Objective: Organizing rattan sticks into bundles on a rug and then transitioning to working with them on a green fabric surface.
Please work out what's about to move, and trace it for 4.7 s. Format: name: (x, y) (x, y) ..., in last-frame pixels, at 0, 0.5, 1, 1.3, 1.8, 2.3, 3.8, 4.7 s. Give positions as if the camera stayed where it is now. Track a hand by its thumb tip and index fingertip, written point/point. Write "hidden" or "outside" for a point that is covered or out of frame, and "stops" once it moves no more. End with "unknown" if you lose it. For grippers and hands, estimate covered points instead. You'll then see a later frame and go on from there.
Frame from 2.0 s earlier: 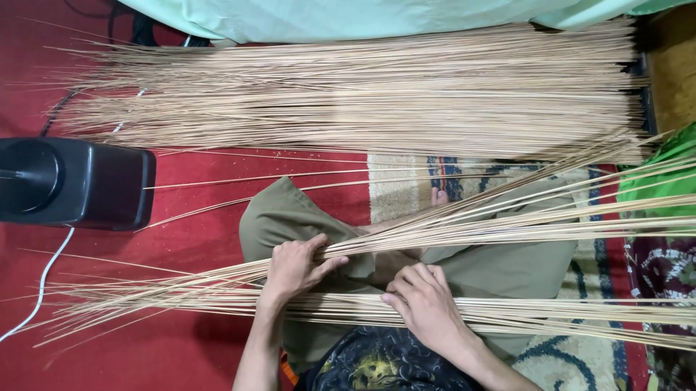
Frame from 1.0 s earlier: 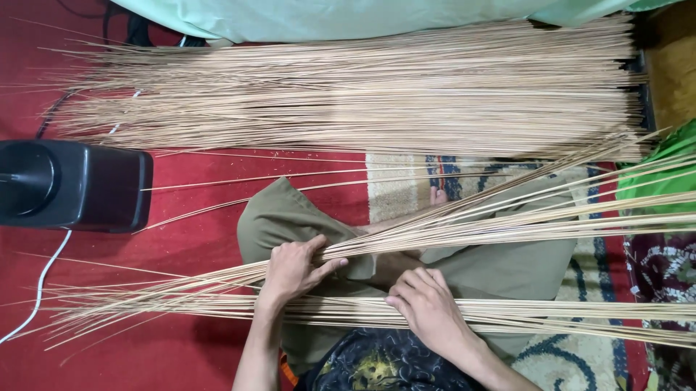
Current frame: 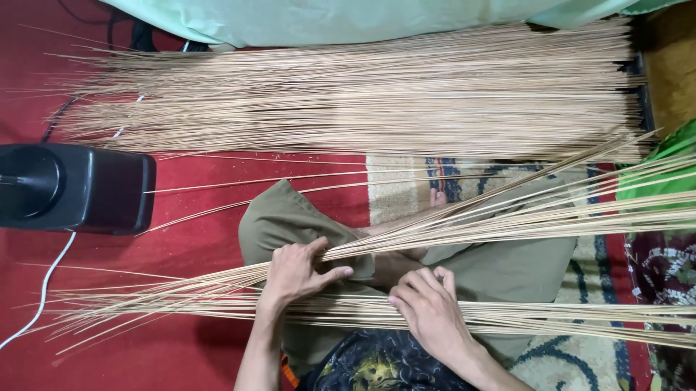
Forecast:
right hand: (391, 300)/(394, 300) (389, 266)/(390, 253) (393, 291)/(396, 287) (389, 263)/(391, 257) (395, 304)/(399, 304) (392, 265)/(394, 254) (395, 264)/(394, 256) (393, 301)/(396, 302)

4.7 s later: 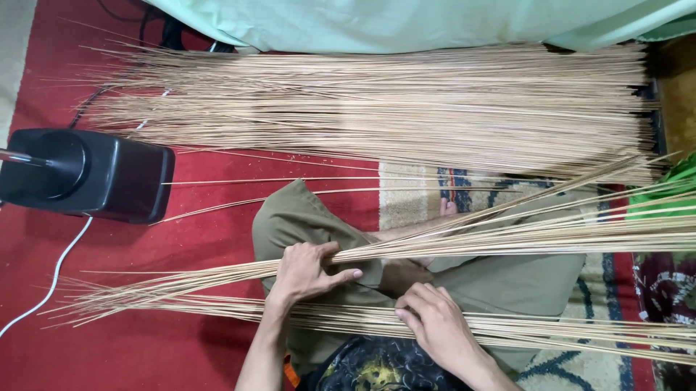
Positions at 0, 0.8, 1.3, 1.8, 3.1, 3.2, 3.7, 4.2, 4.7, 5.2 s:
left hand: (360, 275)/(333, 260) (357, 268)/(328, 264) (359, 292)/(330, 266) (353, 272)/(325, 270) (351, 272)/(324, 271) (352, 271)/(323, 272) (353, 294)/(324, 273) (350, 275)/(323, 275) stops
right hand: (399, 311)/(402, 313) (395, 311)/(402, 305) (403, 284)/(404, 279) (395, 305)/(397, 296) (390, 315)/(396, 310) (392, 318)/(398, 317) (398, 305)/(395, 299) (389, 286)/(396, 276) (391, 317)/(395, 319) (394, 281)/(396, 276)

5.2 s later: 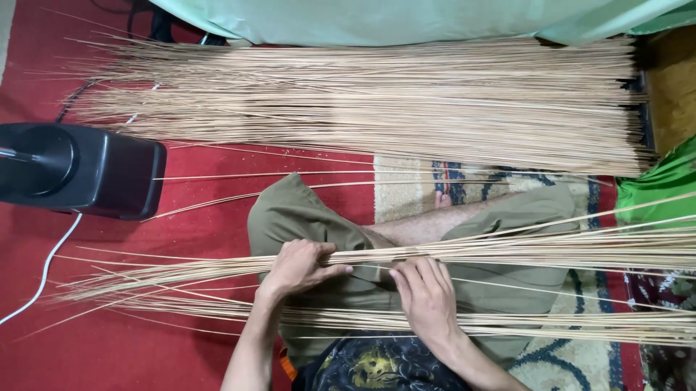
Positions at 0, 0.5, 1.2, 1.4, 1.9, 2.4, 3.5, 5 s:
left hand: (351, 269)/(323, 268) (353, 265)/(321, 265) (353, 269)/(321, 266) (354, 272)/(321, 264) (349, 284)/(332, 259) (348, 262)/(317, 263) (355, 295)/(334, 255) (353, 260)/(324, 259)
right hand: (394, 273)/(396, 269) (393, 315)/(396, 315) (388, 300)/(395, 291) (396, 311)/(400, 310) (390, 270)/(394, 271) (390, 289)/(393, 278) (400, 293)/(398, 287) (393, 284)/(398, 271)

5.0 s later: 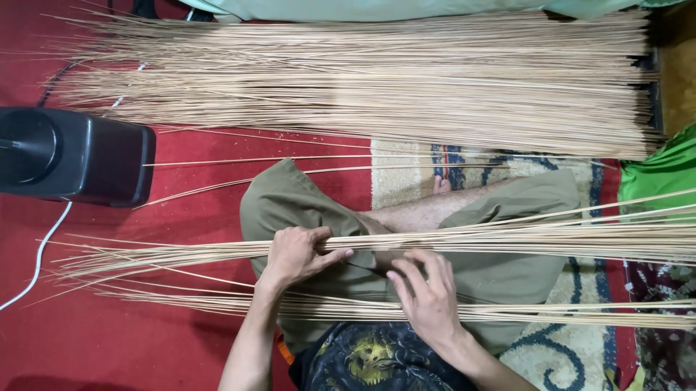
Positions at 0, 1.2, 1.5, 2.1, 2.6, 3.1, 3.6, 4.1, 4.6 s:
left hand: (351, 251)/(321, 249) (352, 269)/(322, 250) (350, 254)/(319, 250) (353, 267)/(326, 243) (350, 256)/(318, 254) (352, 284)/(323, 251) (349, 255)/(317, 254) (351, 287)/(321, 255) (349, 260)/(323, 258)
right hand: (390, 276)/(396, 262) (396, 261)/(397, 256) (396, 263)/(402, 257) (395, 293)/(391, 288) (386, 267)/(393, 249) (393, 282)/(393, 276) (387, 313)/(391, 304) (392, 284)/(394, 281) (392, 309)/(397, 296)

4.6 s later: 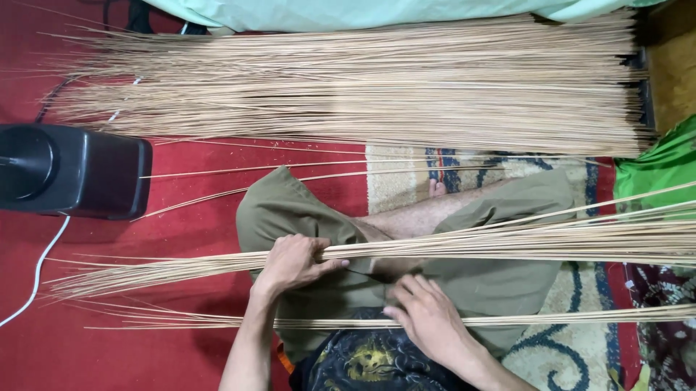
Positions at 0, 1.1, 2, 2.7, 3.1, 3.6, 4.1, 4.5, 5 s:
left hand: (346, 262)/(321, 260) (347, 259)/(315, 257) (330, 264)/(313, 260) (350, 262)/(314, 259) (351, 285)/(316, 257) (348, 259)/(317, 260) (349, 287)/(319, 260) (336, 260)/(314, 260) (350, 286)/(313, 263)
right hand: (390, 310)/(394, 297) (387, 315)/(390, 300) (390, 265)/(389, 256) (395, 317)/(398, 317) (399, 281)/(397, 273) (389, 278)/(396, 263) (395, 273)/(392, 261) (391, 316)/(392, 304) (393, 288)/(390, 285)

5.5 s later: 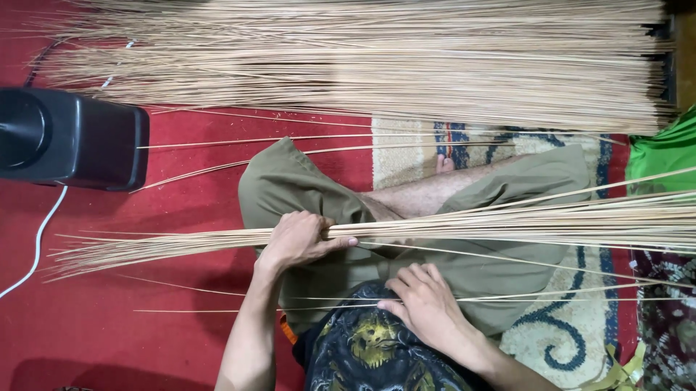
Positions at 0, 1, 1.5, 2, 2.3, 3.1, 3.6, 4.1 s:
bundle of thin rattan sticks: (368, 230) (369, 229) (376, 229) (380, 223) (376, 227) (367, 244) stops
single thin rattan stick: (318, 151) (318, 151) (318, 151) (318, 151) (318, 151) (318, 151) (318, 151) (328, 138)
left hand: (354, 241)/(313, 244) (355, 256)/(317, 239) (348, 247)/(327, 239) (333, 229)/(322, 217) (336, 222)/(327, 213) (359, 159)/(350, 153) (351, 149)/(353, 149) (352, 145)/(349, 151)
right hand: (379, 305)/(390, 286) (397, 302)/(400, 299) (393, 240)/(400, 243) (465, 237)/(465, 220) (446, 251)/(455, 229) (440, 162)/(438, 157) (436, 156)/(438, 153) (467, 135)/(461, 141)

